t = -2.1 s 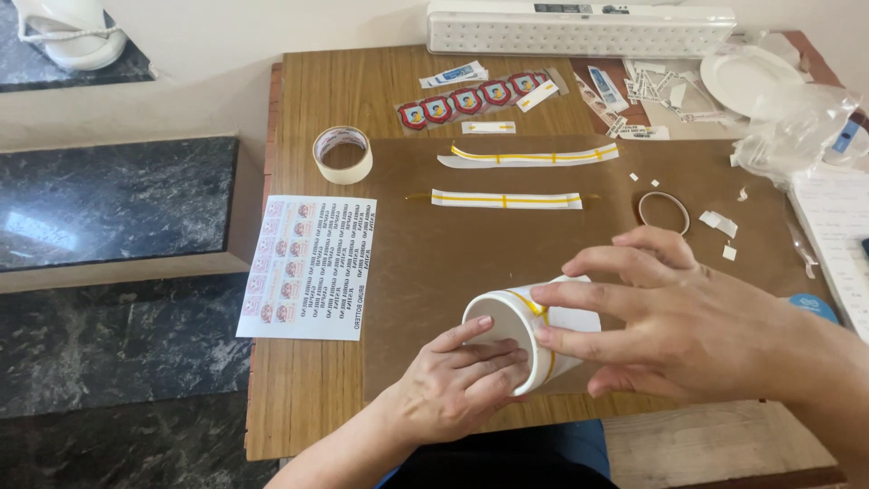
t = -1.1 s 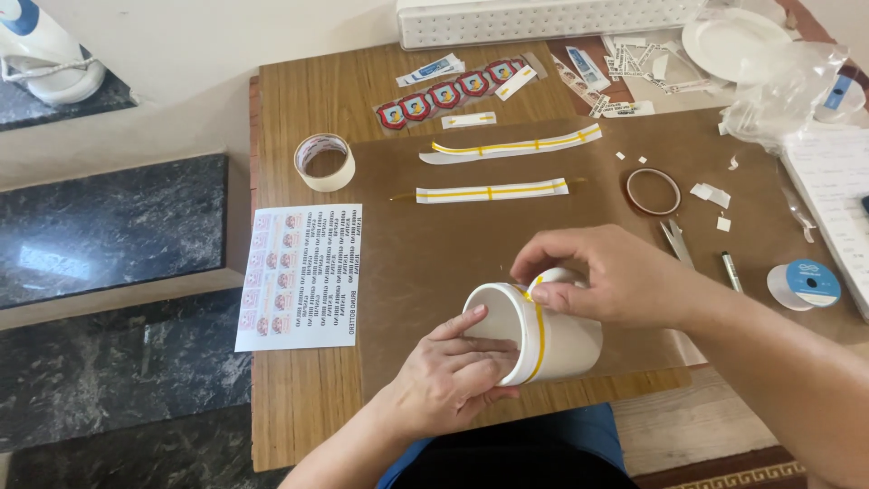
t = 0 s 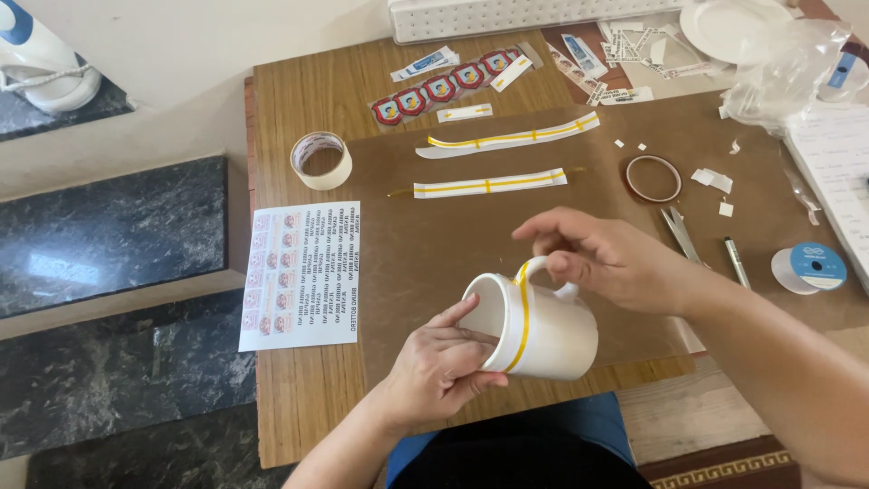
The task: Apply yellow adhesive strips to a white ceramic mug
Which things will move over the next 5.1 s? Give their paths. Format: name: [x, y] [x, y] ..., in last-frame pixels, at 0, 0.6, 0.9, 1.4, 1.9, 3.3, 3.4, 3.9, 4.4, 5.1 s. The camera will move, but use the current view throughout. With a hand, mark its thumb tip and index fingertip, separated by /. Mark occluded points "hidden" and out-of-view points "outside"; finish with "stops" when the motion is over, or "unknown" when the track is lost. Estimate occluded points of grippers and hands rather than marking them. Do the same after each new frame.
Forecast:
white ceramic mug: [534, 325] [527, 318] [521, 314] [503, 310] [448, 291] [435, 281] [435, 282] [431, 294] [440, 293] [455, 298]
white paper strip with yellow tape: [524, 330] [501, 331] [496, 326] [481, 316] [433, 291] [409, 268] [409, 269] [403, 276] [414, 275] [427, 282]
white paper strip with yellow tape: [489, 185] [489, 185] [489, 185] [489, 185] [489, 185] [571, 230] [570, 288] [470, 344] [443, 319] [455, 321]
left hand: [505, 380]/[495, 363] [500, 347]/[485, 343] [497, 348]/[471, 345] [489, 352]/[465, 328] [442, 326]/[422, 301] [398, 275]/[429, 264] [395, 277]/[430, 262] [417, 300]/[432, 272] [450, 324]/[436, 281] [475, 324]/[444, 297]
right hand: [550, 262]/[521, 240] [549, 361]/[532, 266] [547, 334]/[515, 275] [536, 330]/[506, 276] [591, 179]/[585, 166] [658, 198]/[650, 195] [656, 224]/[644, 220] [529, 282]/[525, 278] [469, 252]/[471, 253] [468, 251]/[455, 238]

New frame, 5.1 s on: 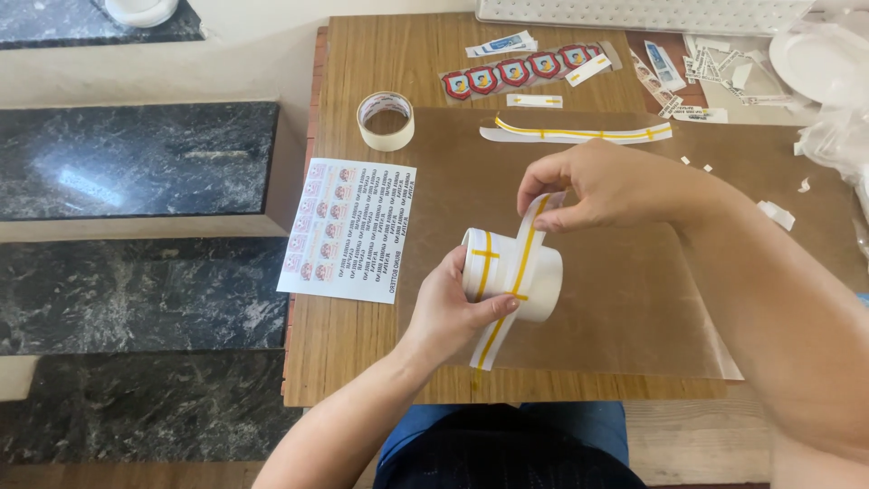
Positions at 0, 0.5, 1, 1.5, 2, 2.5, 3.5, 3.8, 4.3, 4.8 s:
white ceramic mug: [512, 274] [519, 280] [523, 284] [534, 304] [553, 333] [550, 342] [560, 353] [560, 339] [556, 285] [555, 280]
white paper strip with yellow tape: [486, 254] [495, 265] [502, 279] [514, 334] [536, 352] [536, 358] [544, 343] [550, 328] [531, 291] [529, 258]
white paper strip with yellow tape: [517, 293] [522, 303] [537, 302] [563, 319] [590, 347] [589, 354] [612, 352] [607, 333] [571, 306] [557, 306]
left hand: [529, 303]/[498, 272] [533, 312]/[507, 274] [532, 323]/[513, 282] [529, 360]/[503, 340] [531, 378]/[513, 380] [542, 378]/[537, 372] [554, 398]/[577, 385] [540, 376]/[576, 364] [557, 339]/[535, 300] [561, 314]/[542, 268]
right hand: [540, 228]/[526, 214] [539, 246]/[516, 203] [542, 324]/[542, 293] [574, 334]/[573, 302] [598, 375]/[595, 326] [596, 386]/[590, 324] [619, 396]/[553, 290] [617, 370]/[571, 284] [612, 356]/[611, 261] [574, 351]/[563, 281]

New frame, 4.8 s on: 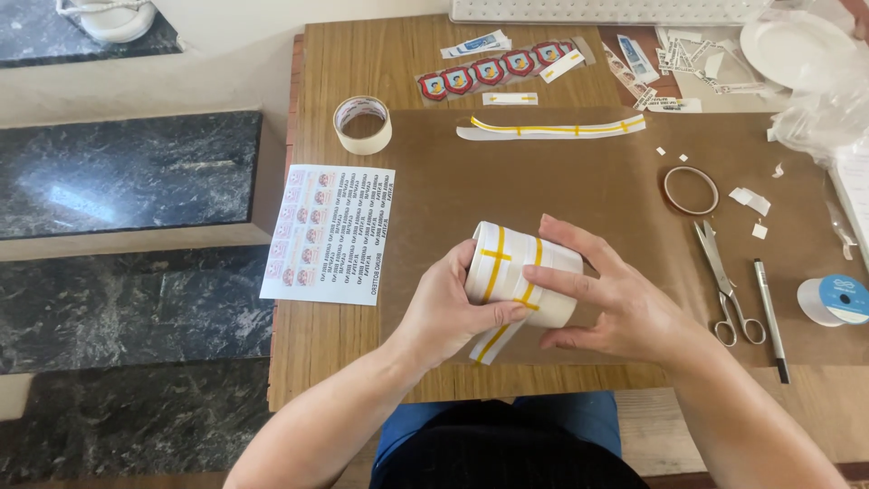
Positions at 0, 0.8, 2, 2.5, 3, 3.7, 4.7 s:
white ceramic mug: [524, 276] [516, 263] [520, 250] [516, 248] [508, 252] [495, 250] [492, 246]
white paper strip with yellow tape: [497, 255] [491, 233] [493, 223] [494, 227] [484, 230] [491, 235] [447, 240]
white paper strip with yellow tape: [525, 302] [519, 273] [525, 246] [525, 242] [517, 249] [527, 236] [478, 236]
left hand: [528, 309]/[510, 265] [519, 295]/[491, 255] [520, 272]/[503, 240] [528, 263]/[507, 240] [525, 260]/[502, 236] [513, 264]/[498, 253] [481, 237]/[474, 231]
right hand: [547, 345]/[531, 276] [518, 312]/[521, 244] [562, 223]/[521, 212] [514, 278]/[530, 235] [499, 284]/[516, 231] [502, 291]/[438, 230] [487, 298]/[539, 238]

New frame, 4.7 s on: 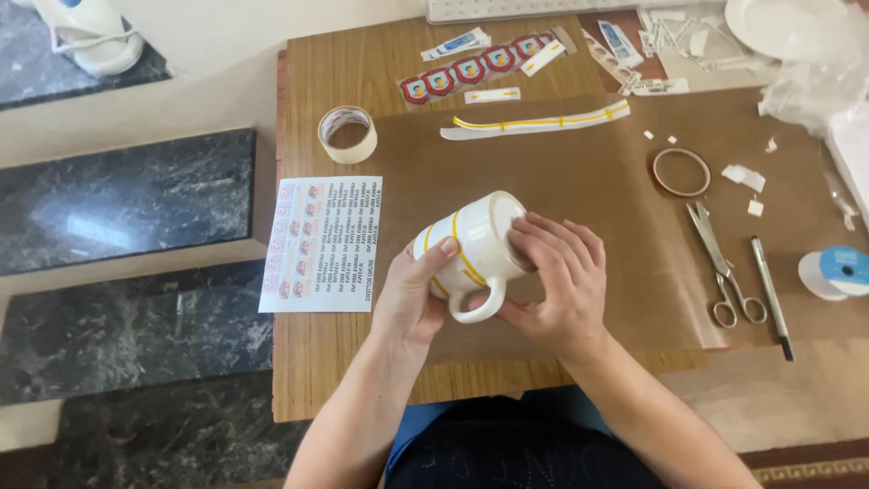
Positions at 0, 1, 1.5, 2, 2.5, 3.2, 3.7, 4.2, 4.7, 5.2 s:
white ceramic mug: [471, 247] [466, 259] [473, 261] [468, 264] [476, 270] [478, 272] [483, 267] [481, 237] [489, 209] [479, 205]
white paper strip with yellow tape: [428, 244] [426, 295] [428, 295] [430, 297] [439, 247] [438, 254] [450, 245] [474, 226] [458, 214] [477, 205]
white paper strip with yellow tape: [458, 238] [442, 273] [445, 274] [449, 271] [479, 259] [478, 264] [489, 257] [500, 227] [478, 243] [485, 234]
left hand: [460, 239]/[455, 233] [431, 249]/[440, 243] [432, 252]/[442, 241] [445, 252]/[450, 244] [453, 289]/[459, 246] [375, 285]/[464, 243] [396, 261]/[477, 243] [423, 213]/[494, 215] [386, 197]/[408, 153] [374, 194]/[435, 161]
right hand: [469, 299]/[514, 235] [538, 263]/[523, 233] [489, 296]/[517, 243] [504, 289]/[503, 263] [537, 328]/[543, 313] [481, 339]/[471, 321] [477, 335]/[477, 320] [493, 293]/[496, 278] [563, 186]/[544, 213] [550, 160]/[531, 184]

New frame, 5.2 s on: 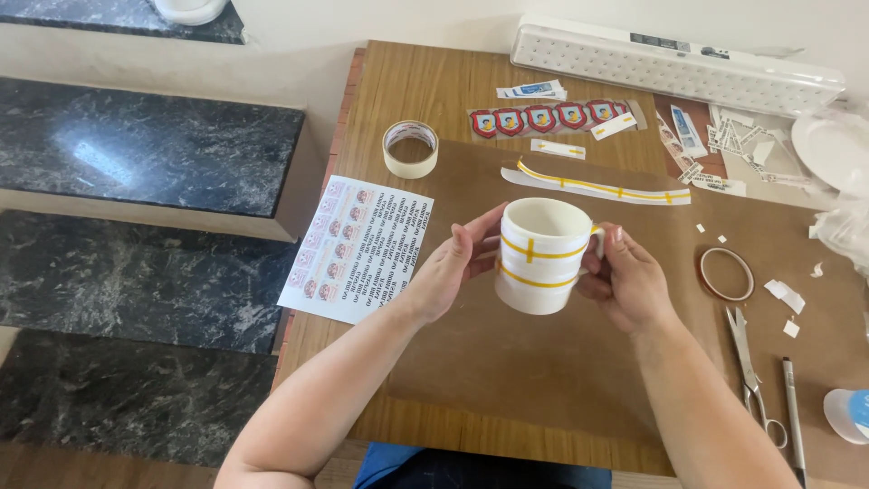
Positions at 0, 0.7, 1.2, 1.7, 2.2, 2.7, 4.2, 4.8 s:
white ceramic mug: [542, 255] [523, 255] [521, 260] [514, 253] [498, 258] [503, 260] [517, 269] [513, 255]
white paper strip with yellow tape: [530, 251] [495, 246] [490, 243] [491, 261] [470, 294] hidden [461, 283] [470, 271]
white paper strip with yellow tape: [530, 281] [504, 280] [501, 281] [501, 290] hidden hidden hidden hidden
left hand: [456, 222]/[514, 203] [446, 222]/[498, 198] [452, 228]/[491, 200] [507, 317]/[485, 198] [499, 321]/[480, 203] [514, 319]/[479, 209] [525, 318]/[496, 219] [523, 308]/[485, 208]
right hand: [616, 228]/[590, 246] [607, 242]/[577, 261] [603, 250]/[574, 270] [588, 272]/[561, 288] [544, 317]/[549, 296] [556, 302]/[569, 288] [565, 302]/[572, 300] [577, 284]/[582, 281]

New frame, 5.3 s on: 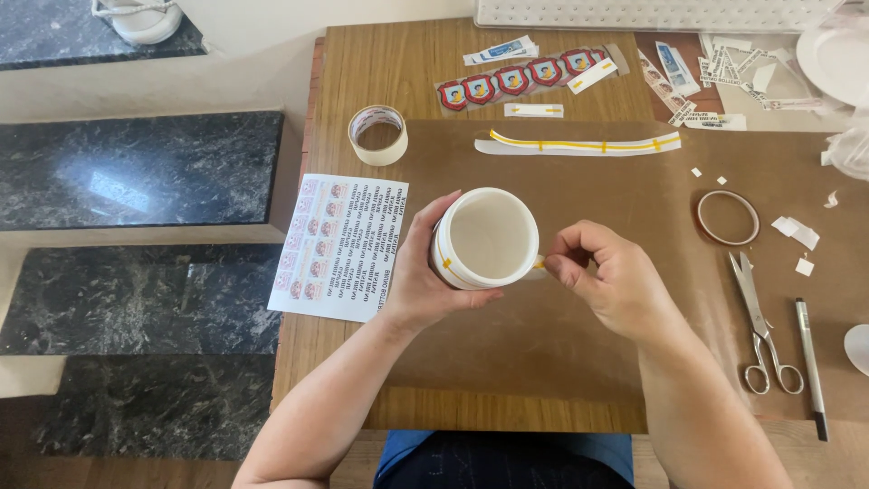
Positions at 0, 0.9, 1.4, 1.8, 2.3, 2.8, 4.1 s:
white paper strip with yellow tape: [447, 264] [446, 248] [433, 250] [440, 249] [453, 246] [457, 244] [456, 237]
left hand: [501, 295]/[451, 193] [504, 286]/[450, 189] [506, 283]/[452, 191] [506, 278]/[443, 191] [501, 278]/[438, 183] [509, 282]/[450, 183] [510, 276]/[470, 197]
right hand: [546, 261]/[553, 261] [558, 271]/[560, 272] [506, 315]/[516, 292] [483, 313]/[490, 309] [514, 296]/[520, 289] [529, 275]/[536, 276] [521, 255]/[534, 263]

